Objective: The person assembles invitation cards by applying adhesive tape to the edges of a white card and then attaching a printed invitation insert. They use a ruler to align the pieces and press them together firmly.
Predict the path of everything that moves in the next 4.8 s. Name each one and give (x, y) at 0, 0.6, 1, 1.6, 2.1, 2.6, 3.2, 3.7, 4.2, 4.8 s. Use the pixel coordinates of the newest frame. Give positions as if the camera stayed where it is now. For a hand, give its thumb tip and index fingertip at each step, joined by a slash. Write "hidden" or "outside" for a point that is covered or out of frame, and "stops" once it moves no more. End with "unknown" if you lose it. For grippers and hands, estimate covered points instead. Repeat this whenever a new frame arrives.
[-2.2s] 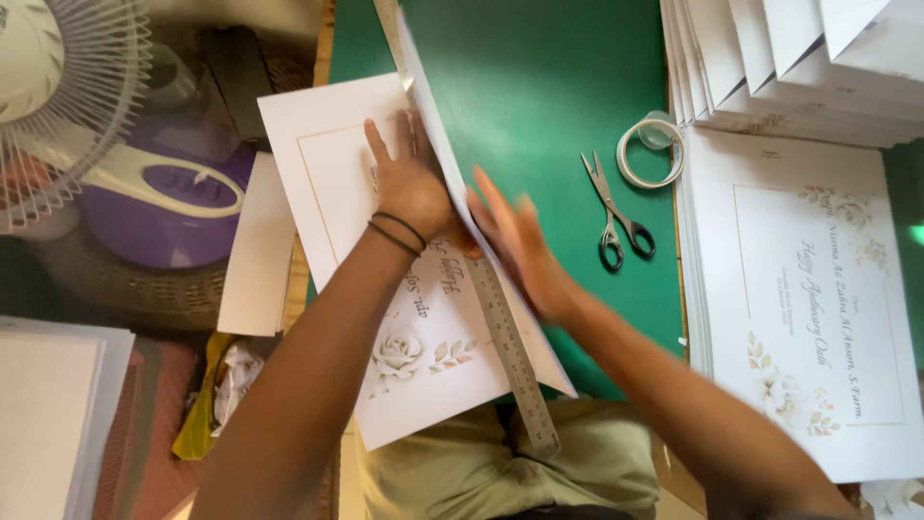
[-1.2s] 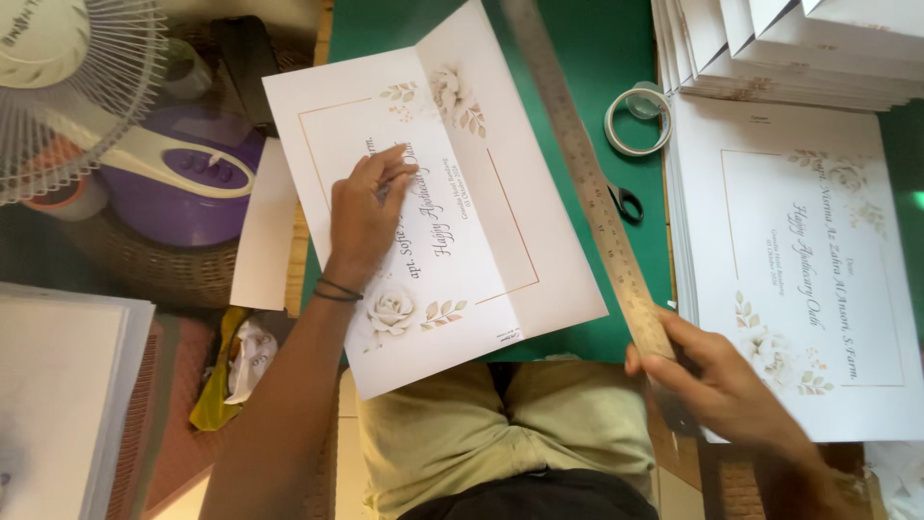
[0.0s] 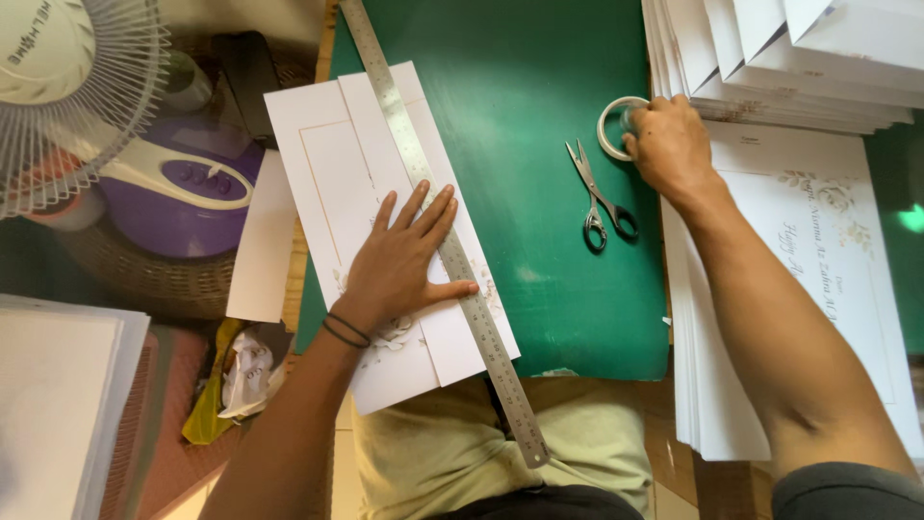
folded floral invitation card: (387, 238) (385, 239) (389, 242) (382, 237) (389, 244) (387, 240) (374, 242) (553, 386) (398, 293) (407, 248)
long steel ruler: (440, 224) (438, 229) (441, 229) (433, 207) (427, 201) (441, 200) (509, 249) (540, 213) (533, 206) (476, 205)
small clear round plastic tool: (637, 118) (626, 148) (631, 162) (489, 243) (420, 63) (486, 248) (622, 280) stops
left hand: (479, 295)/(451, 202) (478, 298)/(450, 200) (481, 300)/(434, 192) (480, 311)/(425, 195) (480, 314)/(430, 199) (479, 312)/(433, 194) (520, 368)/(479, 254) outside/(709, 441) (348, 168)/(298, 130) (411, 125)/(371, 80)
right hand: (624, 141)/(632, 123) (613, 167)/(625, 133) (603, 182)/(617, 167) (503, 255)/(473, 239) (422, 77)/(414, 61) (503, 264)/(485, 259) (503, 472)/(498, 431) (597, 372)/(538, 350) (584, 399)/(595, 329) (528, 406)/(518, 339)

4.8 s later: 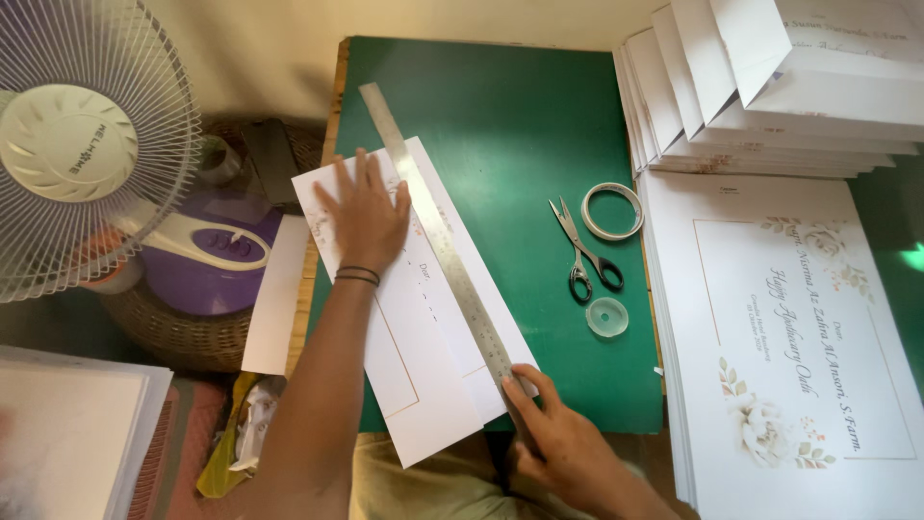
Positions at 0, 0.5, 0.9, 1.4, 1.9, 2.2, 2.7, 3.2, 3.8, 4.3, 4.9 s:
long steel ruler: (450, 263) (456, 279) (456, 274) (458, 273) (466, 270) (459, 275) (466, 274) (460, 268) (490, 224) (455, 257) (454, 279)
small clear round plastic tool: (606, 318) (606, 318) (606, 318) (606, 318) (606, 318) (606, 318) (606, 318) (606, 318) (606, 318) (606, 318) (479, 258)
left hand: (408, 187)/(373, 152) (429, 195)/(398, 151) (429, 198)/(400, 154) (427, 195)/(399, 153) (475, 294)/(428, 194) (476, 300)/(425, 198) (473, 297)/(435, 205) (475, 300)/(424, 193) (475, 284)/(445, 206) (479, 295)/(447, 216) (479, 320)/(439, 230)
right hand: (523, 444)/(510, 379) (508, 425)/(514, 388) (507, 426)/(524, 368) (511, 421)/(522, 372) (517, 430)/(527, 373) (593, 400)/(557, 372) (455, 164)/(432, 178) (537, 360)/(514, 318) (610, 400)/(597, 350) (552, 428)/(543, 370) (485, 271)/(465, 251)

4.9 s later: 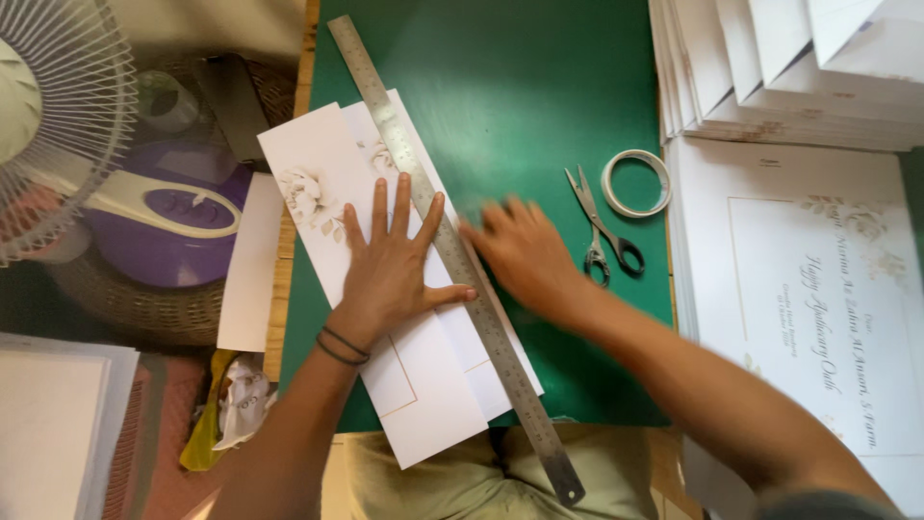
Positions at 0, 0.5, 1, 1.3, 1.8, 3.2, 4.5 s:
folded floral invitation card: (397, 274) (408, 272) (399, 272) (409, 282) (508, 368) outside hidden
long steel ruler: (449, 248) (463, 249) (482, 242) (507, 240) (502, 217) stops
small clear round plastic tool: (479, 228) (441, 158) (655, 323) stops
white sheets with floral printed fronts: (806, 318) (806, 318) (806, 318) (806, 318) (806, 318) (806, 318) (865, 382)
left hand: (478, 300)/(434, 195) (482, 298)/(420, 180) (507, 296)/(458, 196) (479, 457)/(449, 337) outside/(608, 511) (476, 419)/(476, 379) outside/(558, 463)
right hand: (486, 245)/(464, 222) (446, 182)/(449, 181) (595, 445)/(590, 427) (551, 481)/(559, 461) outside/(595, 497) outside/(730, 513) (720, 470)/(706, 421)

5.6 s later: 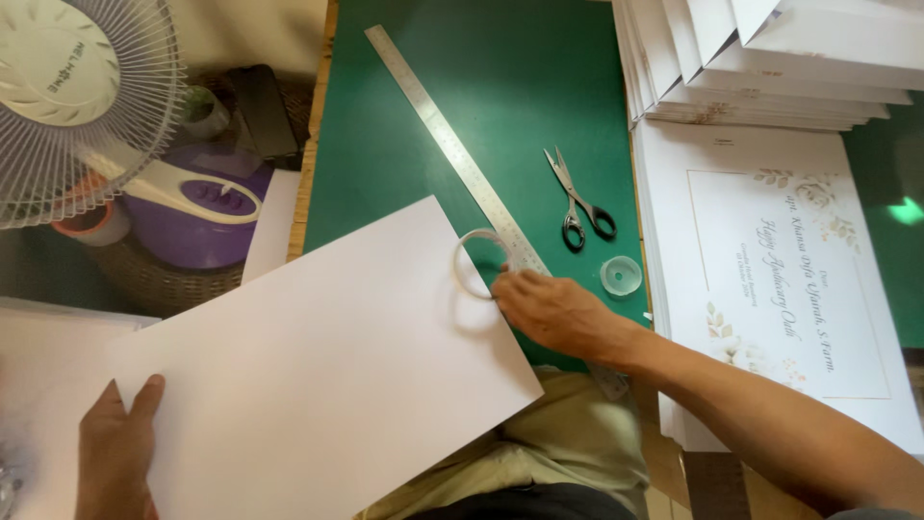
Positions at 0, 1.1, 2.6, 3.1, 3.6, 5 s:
white tape roll: (482, 264) (579, 380) (575, 402) (579, 404) (575, 400) (567, 391)
white sheets with floral printed fronts: (325, 383) (379, 358) (367, 341) (368, 338) (367, 338) (363, 352)
left hand: (159, 378)/(163, 369) (555, 341)/(571, 337) (444, 171)/(439, 170) (442, 171)/(441, 168) (445, 165)/(431, 152) (535, 369)/(545, 351)
right hand: (507, 291)/(512, 279) (574, 422)/(563, 412) (568, 409)/(559, 394) (571, 402)/(564, 390) (567, 405)/(561, 393) (569, 333)/(571, 293)

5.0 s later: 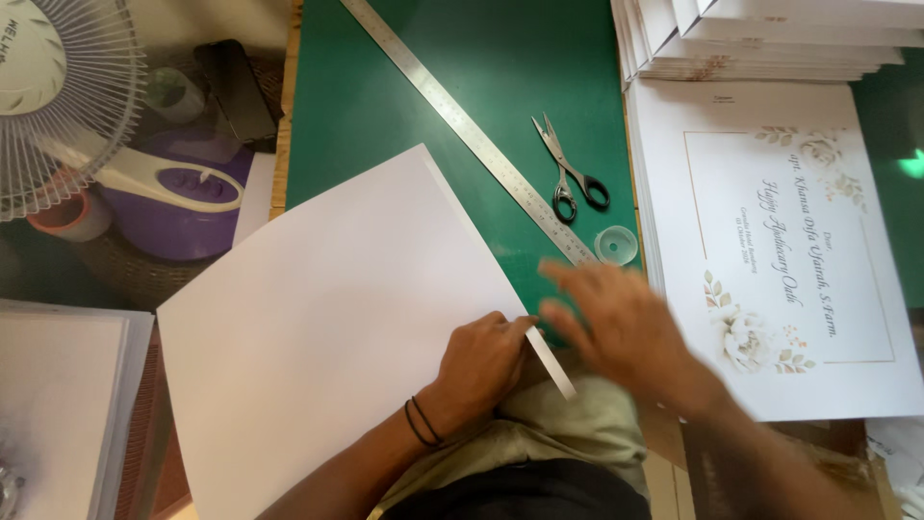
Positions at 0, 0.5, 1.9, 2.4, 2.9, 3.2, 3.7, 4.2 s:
white tape roll: (550, 363) (549, 335) (527, 354) (621, 285) (550, 361) (510, 374) (552, 404) (549, 393)
black-handled scissors: (564, 168) (580, 185) (563, 172) (563, 162) stops
white sheets with floral printed fronts: (346, 332) (343, 338) (343, 337) (338, 330) (347, 333) (348, 322) (348, 322) (362, 304)
left hand: (524, 344)/(533, 325) (526, 319)/(515, 337) (513, 332)/(521, 327) (525, 349)/(533, 307) (503, 363)/(505, 326) (495, 320)/(505, 326) (408, 148)/(407, 148) (427, 148)/(423, 150)
right hand: (553, 305)/(556, 264) (592, 213)/(585, 179) (569, 200)/(577, 182) (589, 334)/(575, 322) (539, 402)/(522, 382) (529, 419)/(516, 411) (554, 398)/(550, 376) (549, 389)/(545, 374)

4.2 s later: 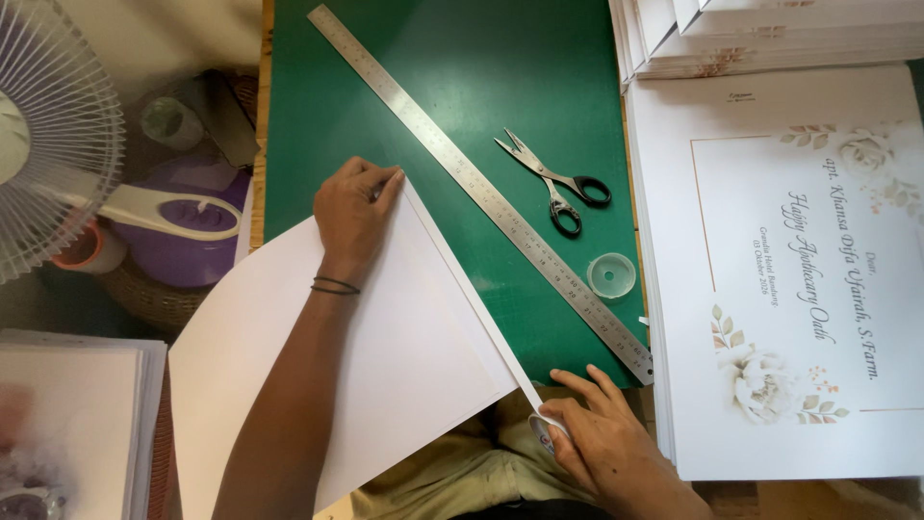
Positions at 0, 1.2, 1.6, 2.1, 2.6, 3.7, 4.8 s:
white tape roll: (550, 435) (545, 433) (540, 413) (542, 414) (543, 382) (532, 420) (566, 173)
white sheets with floral printed fronts: (344, 354) (342, 346) (337, 358) (331, 373) (324, 389) (323, 384) (323, 379)
left hand: (401, 173)/(397, 175) (399, 162)/(376, 150) (480, 329)/(489, 313) (517, 387)/(529, 367) (513, 368)/(508, 380) (513, 382)/(519, 369) (419, 419)/(420, 368)
right hand: (550, 431)/(546, 413) (546, 425)/(542, 409) (546, 427)/(536, 398) (566, 333)/(566, 294) (579, 216)/(562, 173) (579, 209)/(585, 174) (481, 336)/(452, 296)

